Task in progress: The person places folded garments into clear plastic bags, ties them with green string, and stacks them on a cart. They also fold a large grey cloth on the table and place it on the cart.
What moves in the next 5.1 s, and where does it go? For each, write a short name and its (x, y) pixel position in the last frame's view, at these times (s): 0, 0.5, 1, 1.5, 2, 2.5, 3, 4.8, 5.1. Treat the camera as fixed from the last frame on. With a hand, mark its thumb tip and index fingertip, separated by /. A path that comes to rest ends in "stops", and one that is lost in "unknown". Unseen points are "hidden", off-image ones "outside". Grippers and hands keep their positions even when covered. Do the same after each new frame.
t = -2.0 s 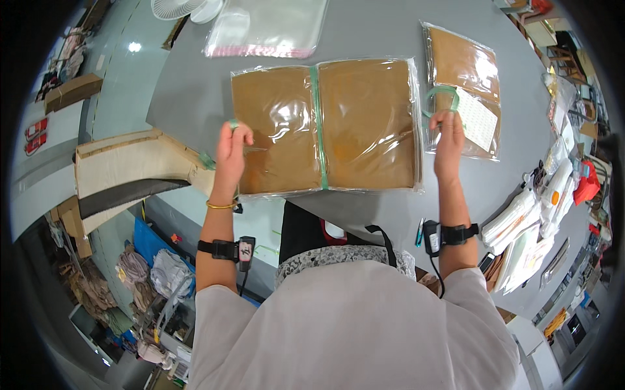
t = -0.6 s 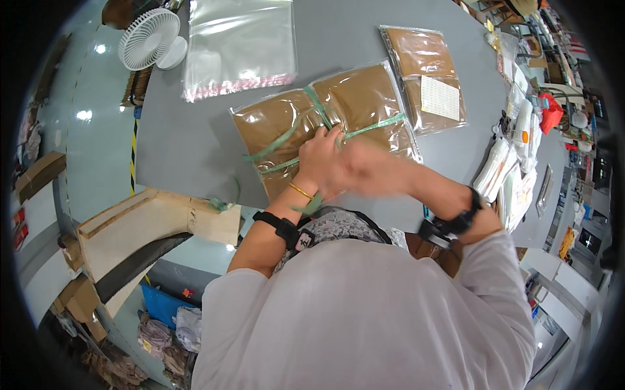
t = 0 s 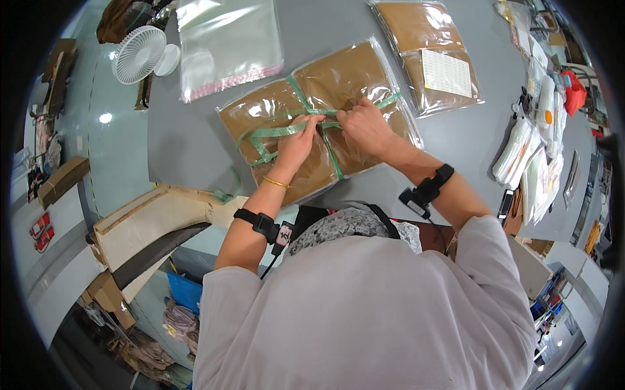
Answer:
green string: (317, 117) (326, 127) (317, 122) (314, 119) (323, 124) (328, 121) (327, 119) (317, 120) (318, 123)
teal thread snips: (436, 193) (436, 193) (436, 193) (436, 193) (436, 193) (436, 193) (441, 190) (323, 115) (327, 111)
left hand: (313, 118)/(321, 119) (311, 106)/(307, 128) (306, 102)/(316, 114) (296, 113)/(298, 100) (315, 128)/(320, 116) (317, 119)/(320, 114) (325, 139)/(325, 128) (281, 52)/(297, 62) (277, 44)/(295, 56)
right hand: (353, 137)/(351, 126) (383, 119)/(374, 135) (397, 47)/(391, 46) (316, 123)/(317, 124) (324, 131)/(319, 124) (331, 126)/(332, 119) (437, 184)/(449, 179) (320, 120)/(330, 110) (334, 117)/(344, 109)

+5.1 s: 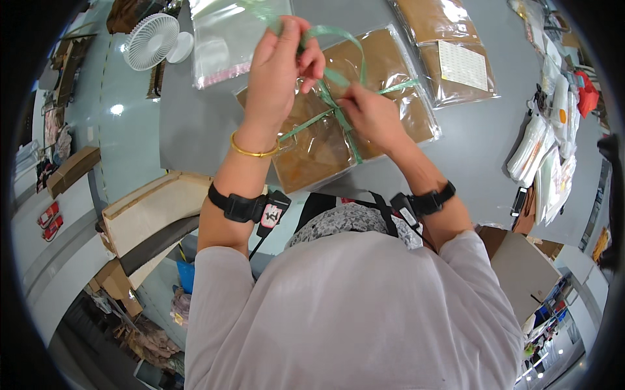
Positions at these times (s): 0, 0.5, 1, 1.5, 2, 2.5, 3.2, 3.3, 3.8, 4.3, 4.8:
thick stack of bagged brown garments: (338, 109) (338, 109) (334, 109) (325, 143) (328, 145) (339, 129) (349, 132) (349, 133) (345, 134) (350, 133) (355, 132)
thin stack of bagged brown garments: (449, 47) (449, 47) (449, 47) (444, 46) (443, 46) (460, 27) (336, 129) stops
green string: (334, 107) (334, 107) (334, 107) (323, 143) (324, 145) (339, 129) hidden hidden hidden hidden (358, 123)
green string offcut: (308, 34) (469, 229) (452, 206) (452, 206) hidden hidden hidden hidden hidden hidden hidden
teal thread snips: (344, 96) (496, 169) (489, 161) stops
white sticker sheet: (463, 65) (463, 65) (463, 65) (463, 67) (460, 69) (438, 84) (380, 126) (382, 126) (379, 112) (378, 117) (378, 117)
left hand: (295, 25)/(313, 38) (447, 242)/(459, 230) (264, 138)/(259, 138) (260, 160)/(258, 155) (262, 162)/(262, 161) (272, 143)/(269, 142) (268, 148)/(267, 150) (269, 147)/(268, 149) (274, 151)/(273, 147) (215, 182)/(218, 179) (237, 173)/(237, 169)
right hand: (350, 103)/(360, 95) (491, 167)/(494, 167) (405, 79)/(407, 71) (452, 65)/(463, 61) (475, 41)/(476, 43) unknown

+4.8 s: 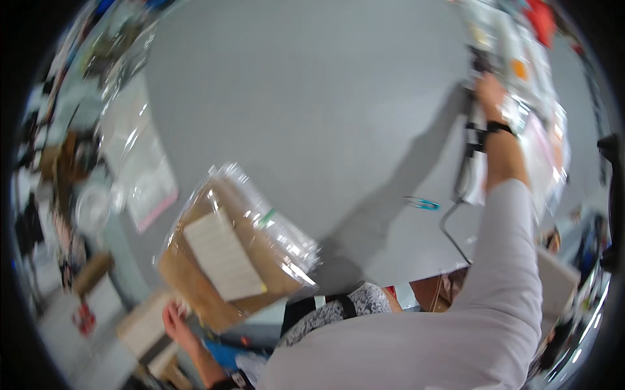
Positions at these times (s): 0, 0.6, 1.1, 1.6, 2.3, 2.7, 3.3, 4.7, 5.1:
black marker: (478, 78) (313, 271) (264, 298) (186, 278) (186, 249) (159, 255) (162, 250) (360, 247) (436, 130)
left hand: (170, 308)/(172, 302) (263, 298)/(258, 284) (239, 345)/(239, 341) (224, 332)/(220, 330) (226, 331)/(221, 328) (228, 323)/(219, 322) (229, 322)/(220, 321) (326, 278)/(320, 274) (316, 257)/(299, 231)
right hand: (479, 79)/(483, 81) (340, 263)/(323, 252) (246, 277)/(250, 289) (178, 282)/(186, 277) (174, 248)/(185, 248) (155, 263)/(162, 257) (158, 256)/(165, 252) (332, 245)/(339, 262) (425, 133)/(436, 139)

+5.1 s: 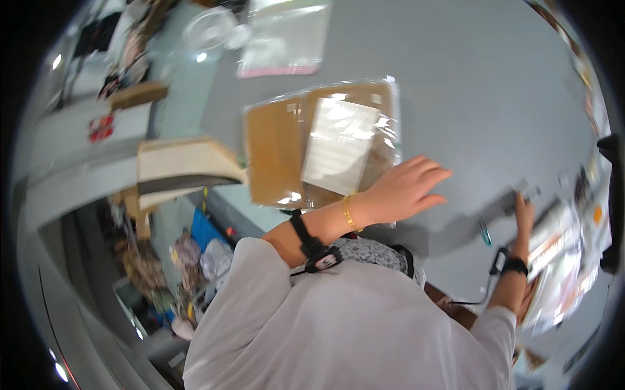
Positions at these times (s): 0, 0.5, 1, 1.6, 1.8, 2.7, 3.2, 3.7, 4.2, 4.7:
thick stack of bagged brown garments: (353, 154) (329, 154) (321, 179) (234, 232) (236, 267) (233, 310) (233, 329) (260, 339) stops
thin stack of bagged brown garments: (320, 148) (338, 148) (335, 170) (236, 225) (235, 263) (233, 311) (232, 332) (257, 343) stops
white sticker sheet: (340, 145) (361, 143) (342, 179) (213, 222) (212, 261) (225, 320) (224, 340) (250, 351) stops
left hand: (430, 200)/(437, 173) (262, 143)/(268, 141) (274, 177)/(287, 165) (227, 271)/(244, 261) (243, 293)/(255, 285) (240, 301)/(245, 296) (233, 319)/(236, 315) (268, 339)/(272, 334) (261, 326)/(270, 319) (264, 250)/(266, 244)
right hand: (517, 192)/(518, 203) (432, 142)/(432, 134) (367, 174)/(379, 166) (220, 183)/(232, 179) (206, 231)/(215, 228) (221, 319)/(226, 315) (219, 337)/(226, 333) (254, 349)/(257, 344) (241, 344)/(243, 343) (224, 276)/(226, 273)

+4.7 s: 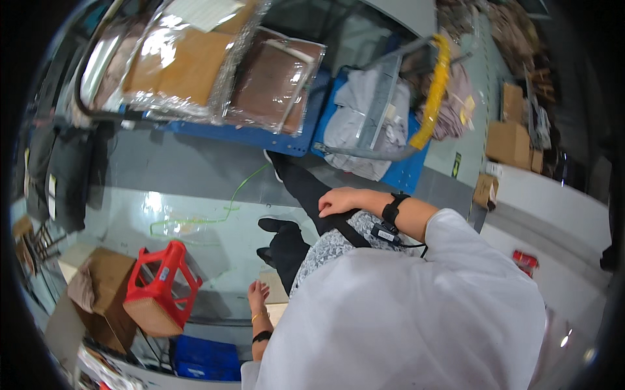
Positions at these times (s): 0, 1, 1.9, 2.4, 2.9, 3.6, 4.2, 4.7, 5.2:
teal thread snips: hidden hidden hidden hidden (155, 386) (155, 386) (147, 369) outside outside
bundle of grey cloth: (366, 119) (361, 121) (406, 180) (335, 279) (231, 386) (214, 379) (219, 368) (219, 373) (218, 373)
narrow cream sticker sheet: hidden (369, 121) (414, 163) (343, 265) (271, 353) outside stops
knotted grey cloth tie: hidden (365, 130) (433, 178) (362, 307) outside outside outside outside outside
left hand: (257, 280)/(258, 280) (415, 136)/(415, 113) (414, 210)/(401, 182) (333, 300)/(311, 302) outside outside outside outside outside
right hand: (323, 210)/(324, 205) (376, 135)/(379, 135) (445, 186)/(449, 196) (369, 317)/(376, 318) outside outside (144, 364)/(143, 366) outside outside

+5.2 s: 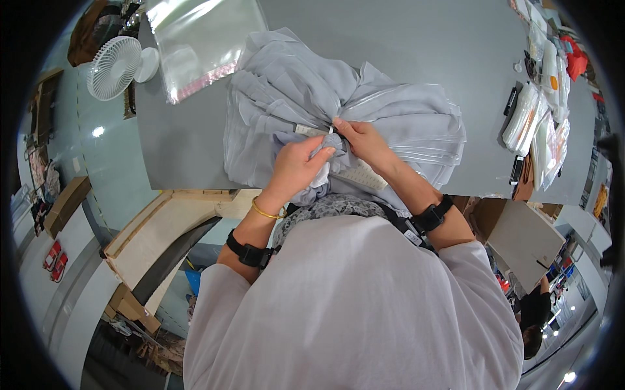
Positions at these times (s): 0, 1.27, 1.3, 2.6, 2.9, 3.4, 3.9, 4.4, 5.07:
teal thread snips: (334, 126) (467, 161) (469, 161) (469, 161) (469, 161) (469, 161) hidden hidden hidden
bundle of grey cloth: (340, 125) (341, 123) (341, 123) (341, 123) (341, 123) (337, 129) (324, 127) stops
narrow cream sticker sheet: (353, 170) (353, 170) (353, 170) (176, 106) (192, 96) (183, 122) stops
knotted grey cloth tie: (322, 151) (498, 206) (504, 213) (479, 211) (479, 211) hidden hidden hidden hidden
left hand: (332, 152)/(329, 141) (381, 127)/(391, 92) (362, 145)/(374, 112) (169, 82)/(156, 79) (237, 88)/(225, 71) (278, 158)/(248, 161) (284, 179)/(277, 175) (284, 194)/(277, 187) (278, 185)/(271, 181)
right hand: (336, 123)/(338, 144) (505, 222)/(512, 207) (514, 234)/(523, 223) (393, 227)/(392, 226) (420, 208)/(418, 208) (393, 149)/(401, 113) (363, 132)/(359, 95) (382, 118)/(388, 97) (326, 87)/(350, 50)

